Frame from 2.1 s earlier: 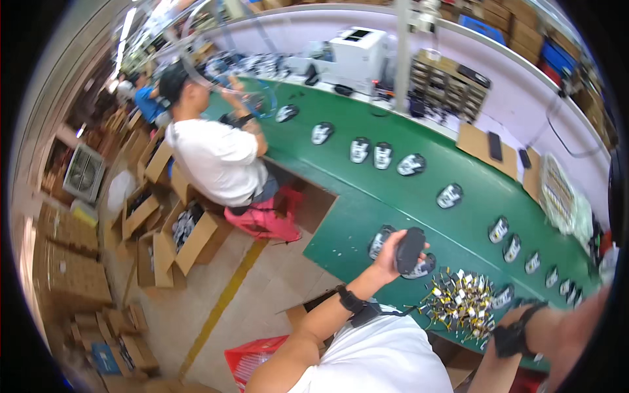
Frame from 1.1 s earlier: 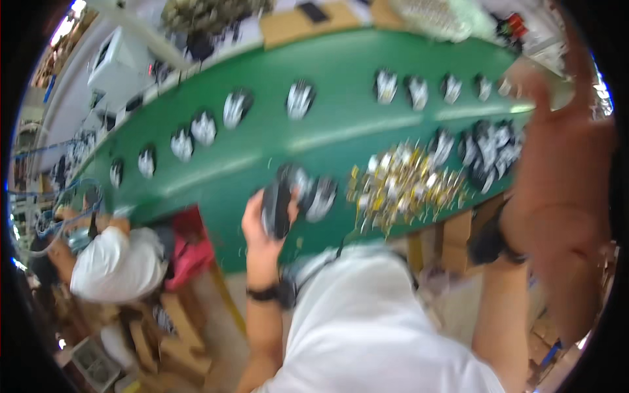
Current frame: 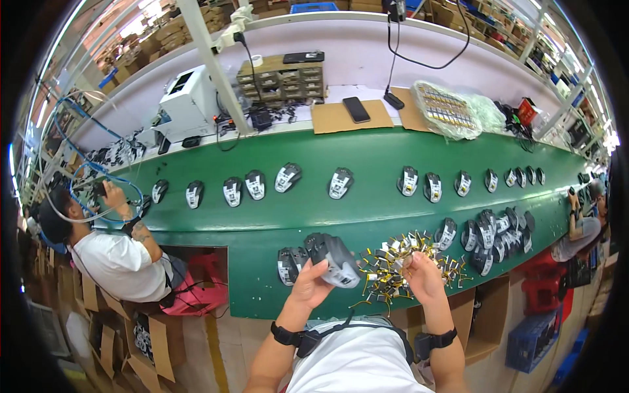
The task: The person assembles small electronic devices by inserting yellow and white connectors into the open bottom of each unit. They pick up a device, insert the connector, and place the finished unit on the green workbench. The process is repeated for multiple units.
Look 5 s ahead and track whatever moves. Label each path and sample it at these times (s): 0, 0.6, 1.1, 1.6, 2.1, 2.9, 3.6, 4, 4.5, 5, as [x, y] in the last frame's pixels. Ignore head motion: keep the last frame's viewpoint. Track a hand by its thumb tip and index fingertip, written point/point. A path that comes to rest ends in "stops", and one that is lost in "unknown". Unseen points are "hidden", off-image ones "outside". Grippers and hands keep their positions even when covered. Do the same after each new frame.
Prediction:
black and grey computer mouse: [334, 261] [333, 270] [345, 278] [349, 278] [346, 275] [347, 266] [339, 256] [341, 257] [336, 259] [330, 251]
small yellow and white wired connector: [401, 262] [391, 279] [392, 282] [390, 282] [389, 280] [387, 274] [385, 269] [379, 250] [372, 263] [378, 251]
left hand: [325, 264]/[340, 245] [341, 297]/[336, 233] [355, 306]/[348, 241] [360, 306]/[359, 242] [357, 302]/[357, 240] [356, 289]/[360, 241] [342, 261]/[351, 237] [330, 251]/[349, 235] [325, 251]/[341, 241] [328, 258]/[331, 226]
right hand: [414, 259]/[414, 253] [375, 275]/[376, 271] [373, 276]/[383, 276] [371, 276]/[380, 277] [370, 273]/[381, 274] [368, 268]/[369, 264] [394, 281]/[395, 269] [383, 257]/[382, 242] [358, 266]/[357, 248] [368, 257]/[364, 248]

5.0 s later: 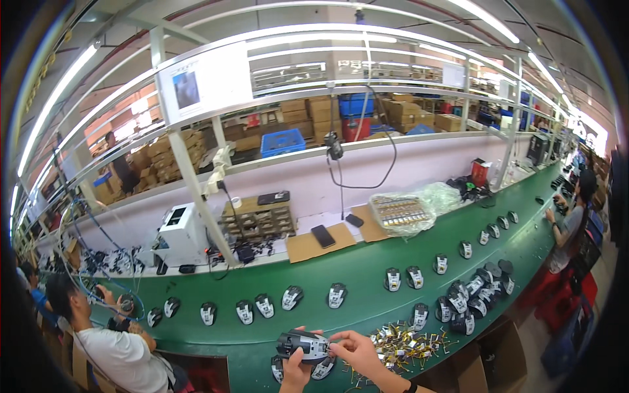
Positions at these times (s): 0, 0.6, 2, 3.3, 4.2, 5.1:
black and grey computer mouse: [303, 346] [298, 329] [303, 345] [368, 298] [381, 295] [381, 295]
black and grey computer mouse: [336, 295] [336, 295] [336, 295] [336, 295] [348, 281] [363, 332]
small yellow and white wired connector: [331, 342] [334, 326] [314, 356] hidden [381, 300] [381, 300]
small yellow and white wired connector: hidden hidden hidden hidden [404, 326] [367, 332]
left hand: [301, 350]/[302, 329] [271, 331]/[301, 311] [280, 328]/[322, 334] [371, 306]/[359, 303] [348, 289]/[343, 288] [350, 349]/[356, 330]
right hand: [333, 346]/[331, 342] [339, 332]/[342, 317] [331, 368]/[331, 360] [388, 366]/[390, 361] [404, 325]/[402, 324] [371, 331]/[369, 331]

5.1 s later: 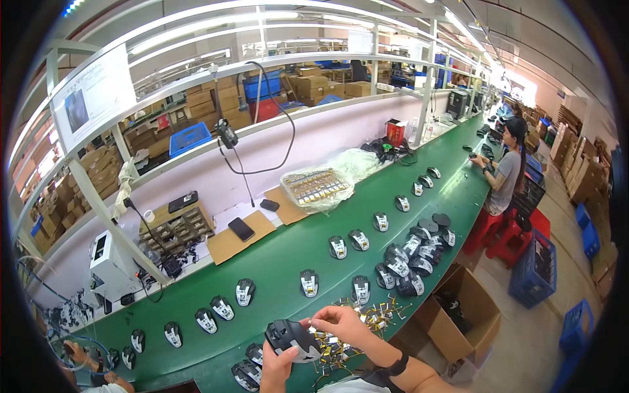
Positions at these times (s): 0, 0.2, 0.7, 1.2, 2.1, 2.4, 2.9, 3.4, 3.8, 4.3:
black and grey computer mouse: [293, 341] [297, 343] [282, 325] [278, 339] [271, 340] [277, 338] [277, 325] [282, 325] [287, 319] [280, 324]
small yellow and white wired connector: [311, 323] [315, 324] [322, 334] [321, 337] hidden hidden [313, 334] [313, 317] [318, 324] [310, 335]
left hand: [296, 349]/[297, 325] [300, 350]/[300, 326] [274, 340]/[261, 303] [283, 360]/[248, 319] [279, 360]/[243, 321] [280, 356]/[250, 319] [258, 328]/[259, 316] [260, 323]/[272, 312] [257, 321]/[278, 296] [254, 324]/[276, 302]
right hand: [314, 322]/[312, 322] [316, 323]/[315, 324] [320, 336]/[323, 333] [309, 337]/[319, 337] [301, 330]/[305, 328] [302, 337]/[303, 331] [306, 338]/[304, 329] [316, 317]/[307, 307] [315, 325]/[312, 310] [309, 336]/[312, 331]

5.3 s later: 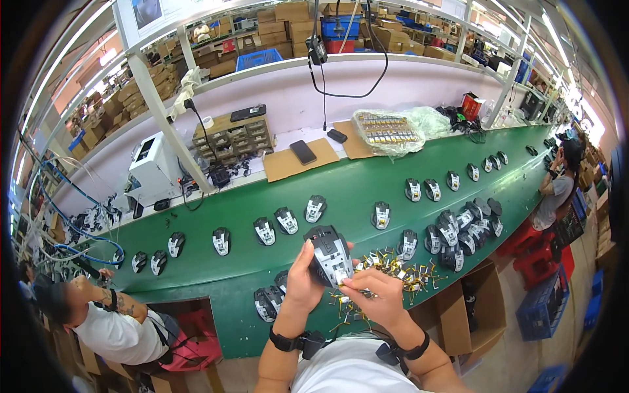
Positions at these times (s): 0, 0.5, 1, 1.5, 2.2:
black and grey computer mouse: [329, 256] [332, 265] [325, 265] [316, 261] [315, 263]
small yellow and white wired connector: [341, 279] [344, 286] [338, 276] [330, 270] [328, 272]
left hand: [305, 240]/[335, 235] [317, 247]/[334, 243] [300, 248]/[327, 243] [289, 248]/[319, 242] [287, 250]/[316, 243]
right hand: [344, 289]/[350, 283] [343, 288]/[352, 280] [343, 282]/[347, 277] [340, 292]/[330, 275] [344, 291]/[334, 278]

